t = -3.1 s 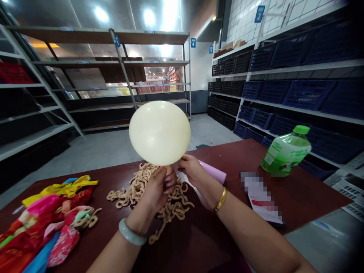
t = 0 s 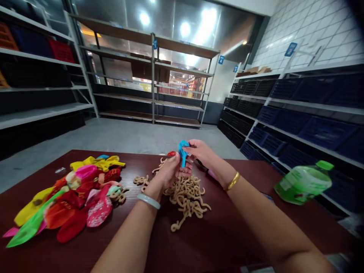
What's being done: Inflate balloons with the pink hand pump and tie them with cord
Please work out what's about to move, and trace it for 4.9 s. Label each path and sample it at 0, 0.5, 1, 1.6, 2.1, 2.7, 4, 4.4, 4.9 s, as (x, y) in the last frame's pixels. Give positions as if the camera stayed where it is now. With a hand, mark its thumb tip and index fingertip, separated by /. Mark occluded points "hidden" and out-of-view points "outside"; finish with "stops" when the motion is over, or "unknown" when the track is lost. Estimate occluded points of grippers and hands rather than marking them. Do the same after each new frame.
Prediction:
blue balloon: (183, 151) (183, 158) (167, 156) (169, 153) (177, 152) (180, 151) (182, 153) (160, 146) (154, 147)
pink hand pump: (210, 173) (214, 175) (201, 172) (196, 177) stops
left hand: (181, 153)/(188, 160) (182, 156)/(184, 157) (163, 152)/(167, 152) (171, 151)/(175, 153) (180, 151)/(182, 153) (186, 155)/(187, 155) (188, 155)/(188, 157) (172, 151)/(171, 154) (165, 150)/(165, 154)
right hand: (182, 148)/(185, 152) (205, 165)/(207, 158) (200, 176)/(200, 165) (197, 182)/(197, 174) (197, 182)/(197, 175) (198, 182)/(197, 174) (196, 182)/(195, 173) (193, 187)/(194, 177) (195, 182)/(201, 175)

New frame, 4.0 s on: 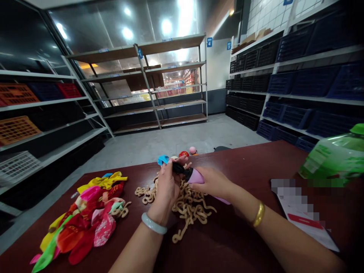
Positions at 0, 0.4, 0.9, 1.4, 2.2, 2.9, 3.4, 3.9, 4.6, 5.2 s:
blue balloon: (163, 160) (139, 157) (134, 160) (137, 160) (140, 161) (119, 163) (140, 160) (103, 164) (127, 157) (130, 162)
pink hand pump: (199, 178) (194, 181) (194, 178) (192, 179) (193, 177) (200, 175) (195, 179) (197, 179) (193, 180) (199, 178)
left hand: (174, 159)/(176, 160) (158, 158)/(159, 161) (151, 159)/(153, 162) (157, 159)/(157, 163) (165, 161)/(167, 164) (146, 158)/(146, 163) (168, 162)/(169, 166) (136, 160)/(133, 163) (160, 161)/(159, 166) (159, 162)/(158, 166)
right hand: (192, 185)/(191, 175) (190, 191)/(192, 179) (193, 185)/(199, 175) (190, 188)/(193, 174) (188, 184)/(196, 174) (199, 181)/(204, 173) (192, 184)/(197, 176) (196, 187)/(201, 177) (190, 187)/(195, 177) (199, 185)/(204, 177)

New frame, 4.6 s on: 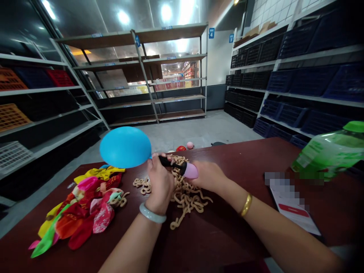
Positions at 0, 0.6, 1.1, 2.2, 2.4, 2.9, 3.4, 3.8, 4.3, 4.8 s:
blue balloon: (126, 147) (128, 153) (124, 148) (124, 147) (101, 153) (129, 152) (112, 150) (104, 156) (125, 152) (95, 153)
pink hand pump: (192, 171) (197, 170) (193, 170) (192, 172) (195, 170) (195, 172) (193, 171) (199, 169) (193, 172) (197, 170)
left hand: (159, 152)/(158, 157) (157, 154)/(156, 158) (156, 153)/(157, 157) (155, 154)/(158, 158) (136, 152)/(137, 157) (162, 156)/(164, 160) (148, 152)/(149, 158) (144, 153)/(143, 158) (167, 156)/(169, 160) (137, 152)/(136, 156)
right hand: (187, 178)/(193, 169) (196, 177)/(201, 169) (191, 177)/(197, 169) (190, 178)/(197, 170) (194, 177)/(200, 170) (193, 180)/(198, 172) (192, 178)/(197, 171) (197, 176)/(204, 169) (191, 178)/(197, 171) (196, 176)/(201, 170)

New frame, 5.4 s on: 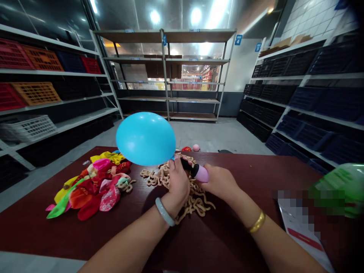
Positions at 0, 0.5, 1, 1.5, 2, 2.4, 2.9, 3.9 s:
blue balloon: (146, 139) (116, 140) (138, 135) (144, 133) (111, 135) (145, 135) (118, 135) (141, 139)
left hand: (179, 154)/(181, 159) (154, 143)/(154, 148) (171, 148)/(171, 153) (174, 150)/(176, 154) (152, 143)/(151, 148) (179, 153)/(180, 157) (158, 144)/(158, 148) (180, 152)/(183, 155)
right hand: (199, 181)/(206, 174) (200, 179)/(206, 174) (202, 179)/(209, 173) (196, 180)/(202, 174) (202, 181)/(208, 175) (199, 181)/(205, 175) (200, 181)/(206, 174) (197, 180)/(195, 160)

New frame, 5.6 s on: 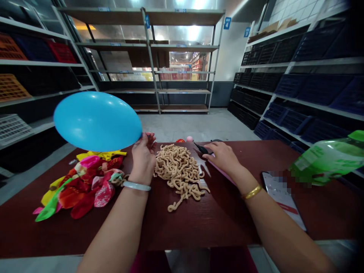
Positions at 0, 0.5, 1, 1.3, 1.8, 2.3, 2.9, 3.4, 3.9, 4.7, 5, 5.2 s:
blue balloon: (98, 121) (107, 122) (113, 123) (144, 117) (157, 117) (157, 117) (173, 112) (181, 122) (187, 121) (182, 120) (183, 117) (184, 115)
pink hand pump: (215, 162) (210, 168) (205, 176) stops
piece of beige cord: hidden hidden (169, 131) (170, 144) (174, 141) (151, 144) (173, 145) (177, 146) (182, 148) (186, 152) (188, 151) (185, 150)
left hand: (146, 132)/(148, 135) (148, 133)/(150, 137) (147, 134)/(150, 137) (166, 138)/(165, 142) (174, 141)/(170, 147) (175, 144)/(168, 147) (180, 147)/(174, 150) (181, 144)/(177, 149) (186, 149)/(188, 153) (185, 151)/(187, 156) (188, 148)/(190, 154) (185, 146)/(188, 152)
right hand: (204, 155)/(205, 148) (170, 152)/(173, 152) (167, 127)/(168, 131) (169, 143)/(171, 146) (176, 137)/(178, 138) (142, 133)/(139, 133) (173, 145)/(166, 149) (185, 146)/(185, 149) (185, 149)/(184, 152) (190, 150)/(190, 152) (192, 147)/(191, 150) (190, 146)/(188, 149)

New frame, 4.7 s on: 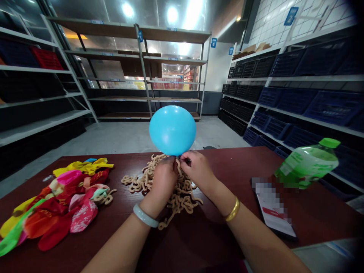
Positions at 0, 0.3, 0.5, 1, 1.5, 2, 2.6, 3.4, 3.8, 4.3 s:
blue balloon: (173, 130) (174, 128) (175, 126) (174, 129) (168, 122) (174, 125) (171, 123) (171, 123) stops
left hand: (176, 161)/(179, 166) (179, 159)/(181, 164) (177, 156)/(179, 162) (177, 159)/(180, 163) (176, 158)/(179, 164) (175, 160)/(179, 165) (178, 157)/(181, 161) (179, 159)/(180, 165) (178, 159)/(179, 166) (181, 157)/(186, 158)
right hand: (181, 160)/(181, 163) (184, 158)/(183, 160) (181, 157)/(179, 159) (181, 157)/(180, 157) (183, 158)/(179, 160) (180, 159)/(180, 160) (183, 157)/(180, 159) (180, 160)/(182, 160) (180, 158)/(181, 159) (185, 153)/(185, 154)

